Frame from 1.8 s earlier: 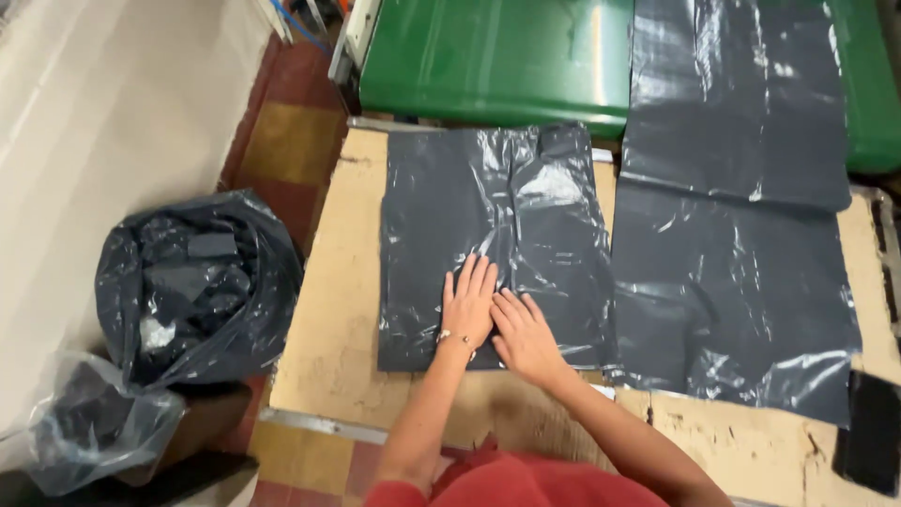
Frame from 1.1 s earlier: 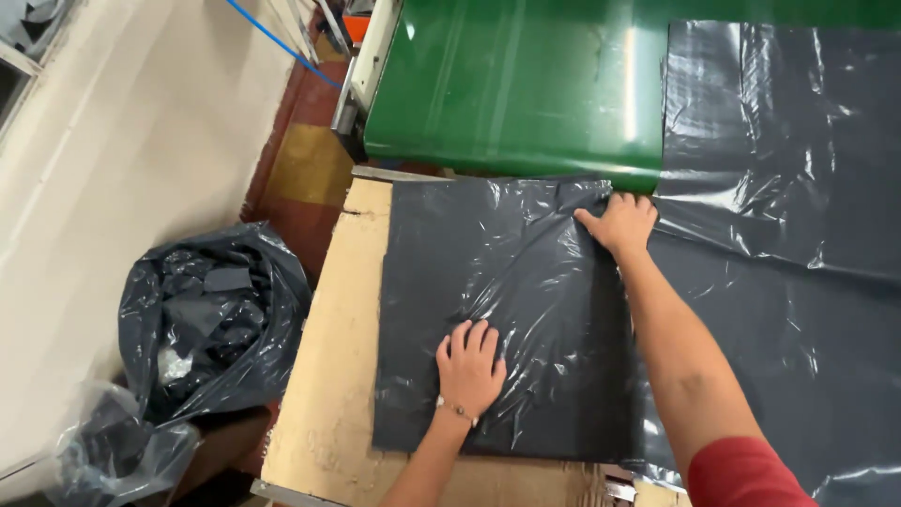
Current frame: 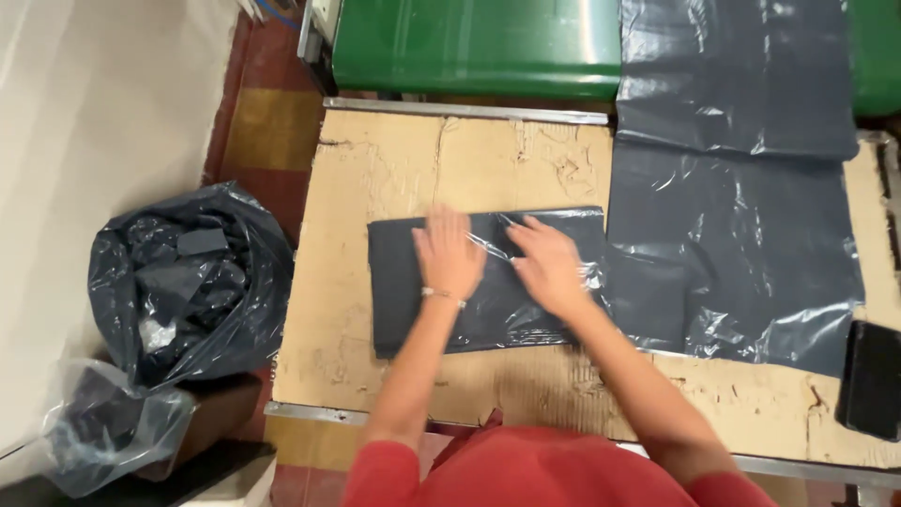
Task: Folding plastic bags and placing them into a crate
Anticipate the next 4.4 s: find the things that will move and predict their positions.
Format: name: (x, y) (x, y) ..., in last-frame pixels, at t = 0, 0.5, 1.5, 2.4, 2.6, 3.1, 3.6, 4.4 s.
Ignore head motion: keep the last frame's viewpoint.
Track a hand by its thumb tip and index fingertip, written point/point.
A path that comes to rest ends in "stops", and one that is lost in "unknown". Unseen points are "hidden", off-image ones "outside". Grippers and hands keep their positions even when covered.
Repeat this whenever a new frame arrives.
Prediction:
dark gray plastic bag: (487, 282) (486, 285) (438, 321) stops
dark gray plastic bag: (736, 158) (736, 158) (732, 168) (727, 156) (722, 157) (702, 172) (736, 281) (651, 258)
left hand: (473, 244)/(454, 216) (439, 351)/(417, 307) (391, 314)/(368, 300) (693, 378)/(671, 302) (688, 341)/(680, 302) (605, 327)/(618, 324) (635, 473)/(672, 468) (611, 225)/(585, 224)
right hand: (519, 260)/(513, 238) (543, 282)/(559, 245) (671, 338)/(672, 325) (853, 272)/(860, 239) (894, 233)/(882, 224) (799, 330)/(842, 312) outside (793, 229)/(799, 233)

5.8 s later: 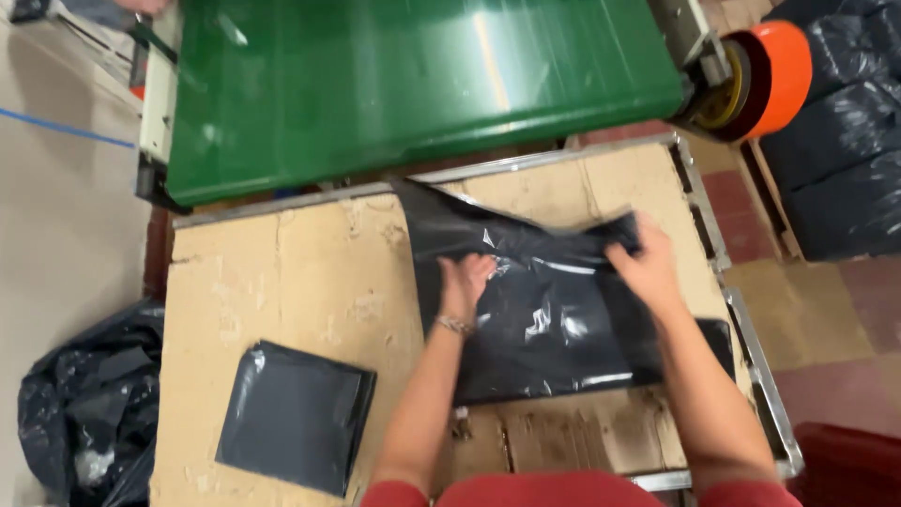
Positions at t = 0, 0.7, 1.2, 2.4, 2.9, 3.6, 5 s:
dark gray plastic bag: (297, 417) (297, 417) (297, 417) (297, 417) (317, 408) outside outside
dark gray plastic bag: (542, 303) (537, 331) (541, 397) (423, 397) (314, 404) outside outside
left hand: (455, 266)/(473, 251) (483, 402)/(472, 362) (523, 400)/(520, 407) (339, 441)/(316, 427) (265, 398)/(240, 390) outside outside
right hand: (607, 244)/(607, 228) (579, 399)/(562, 358) (553, 474)/(542, 468) (463, 412)/(469, 378) (348, 417)/(361, 397) outside outside

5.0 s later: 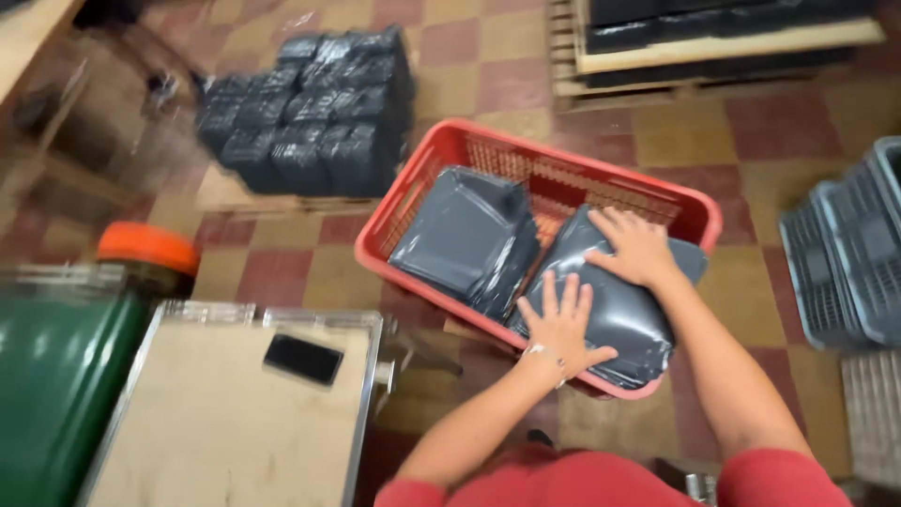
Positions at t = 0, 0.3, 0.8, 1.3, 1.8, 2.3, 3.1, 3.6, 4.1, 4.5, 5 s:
dark gray plastic bag: hidden hidden hidden outside outside outside (137, 434) stops
left hand: (615, 354)/(585, 291) (583, 368)/(571, 314) outside outside outside outside outside outside outside outside outside
right hand: (582, 253)/(590, 213) (582, 242)/(588, 193) (307, 492)/(296, 480) outside (128, 469)/(135, 474) (143, 481)/(154, 477) outside outside outside outside outside

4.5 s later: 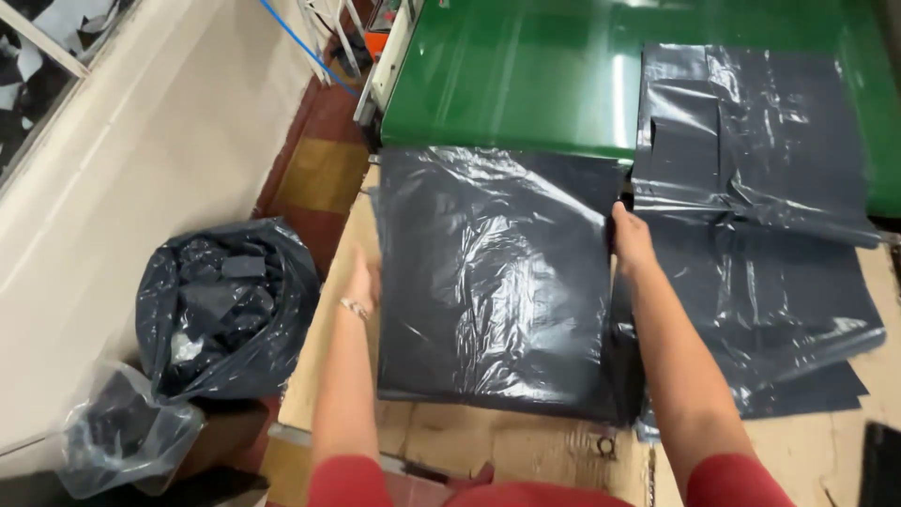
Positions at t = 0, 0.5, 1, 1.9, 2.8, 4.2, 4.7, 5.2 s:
dark gray plastic bag: (498, 279) (507, 267) (503, 259) (498, 346) (517, 395) (433, 373) stops
dark gray plastic bag: (753, 232) (753, 232) (753, 232) (753, 232) (753, 232) (744, 272) (710, 348) (705, 366)
left hand: (359, 242)/(381, 250) (457, 274)/(439, 255) (457, 261)/(476, 259) (504, 330)/(497, 292) (450, 350)/(454, 358) (588, 342)/(577, 343) (582, 396)/(559, 406) (574, 432)/(558, 397)
right hand: (611, 205)/(604, 217) (568, 224)/(603, 210) (573, 208)/(592, 191) (488, 322)/(499, 286) (520, 445)/(520, 460) (834, 396)/(814, 374) (809, 498)/(821, 475) (787, 506)/(798, 478)

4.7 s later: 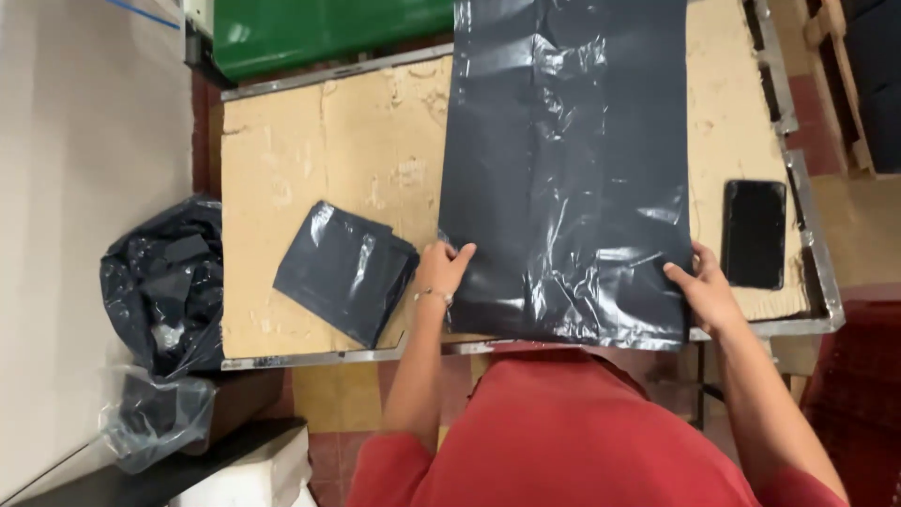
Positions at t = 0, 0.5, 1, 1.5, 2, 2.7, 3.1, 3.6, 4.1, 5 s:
dark gray plastic bag: (346, 273) (346, 273) (346, 273) (346, 273) (346, 273) (346, 273) (346, 273) (346, 273) (346, 273) (364, 280)
dark gray plastic bag: (566, 162) (557, 178) (549, 317) (561, 130) (560, 142) (553, 211) (565, 212) (610, 237) (625, 257) (368, 274)
left hand: (470, 247)/(454, 263) (460, 278)/(445, 254) (420, 414)/(394, 408) (468, 68)/(451, 72) (549, 125)/(546, 106) (447, 174)/(434, 170) (516, 298)/(506, 294) (557, 182)/(552, 200) (530, 262)/(524, 250) (329, 239)/(314, 232)
right hand: (668, 262)/(683, 240) (642, 274)/(649, 247) (807, 411)/(807, 359) (656, 52)/(672, 50) (615, 22)/(629, 24) (673, 254)/(657, 233) (527, 292)/(519, 253) (639, 283)/(625, 285) (616, 268)/(625, 250) (401, 293)/(425, 263)

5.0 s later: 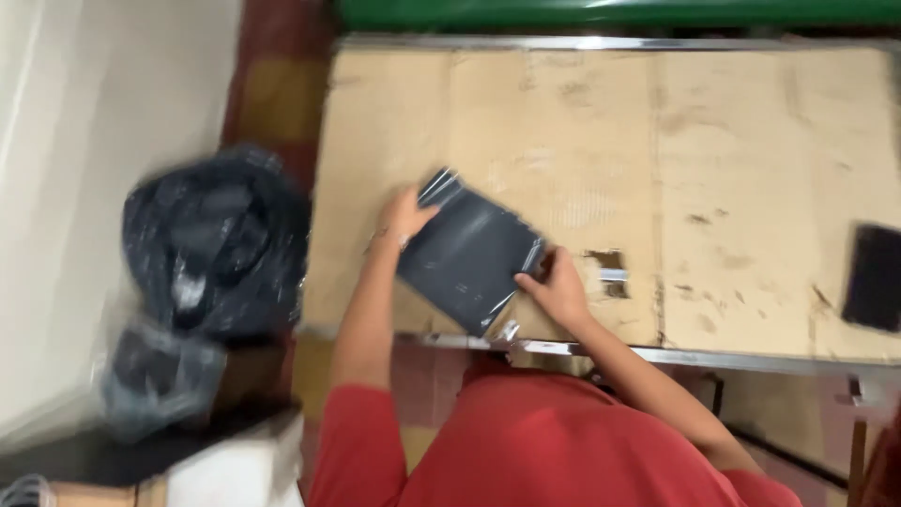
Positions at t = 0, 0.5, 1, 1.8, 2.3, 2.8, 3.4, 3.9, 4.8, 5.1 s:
dark gray plastic bag: (469, 256) (759, 347) outside (596, 299) (450, 135) (416, 142) (422, 134) (427, 125) outside outside
dark gray plastic bag: (472, 251) (766, 332) outside (584, 290) (583, 244) (577, 256) stops
left hand: (439, 207)/(420, 198) (759, 316)/(769, 267) (814, 336)/(815, 296) (601, 267)/(575, 274) (437, 94)/(449, 85) (353, 140)/(354, 144) (409, 161)/(416, 182) (421, 134)/(416, 147) outside outside
right hand: (520, 274)/(546, 249) (762, 359)/(760, 300) outside (615, 265)/(585, 272) (629, 217)/(629, 218) (622, 229)/(624, 233) (624, 229)/(625, 231) (620, 228)/(621, 233) (631, 230)/(628, 232) (633, 228)/(630, 232)

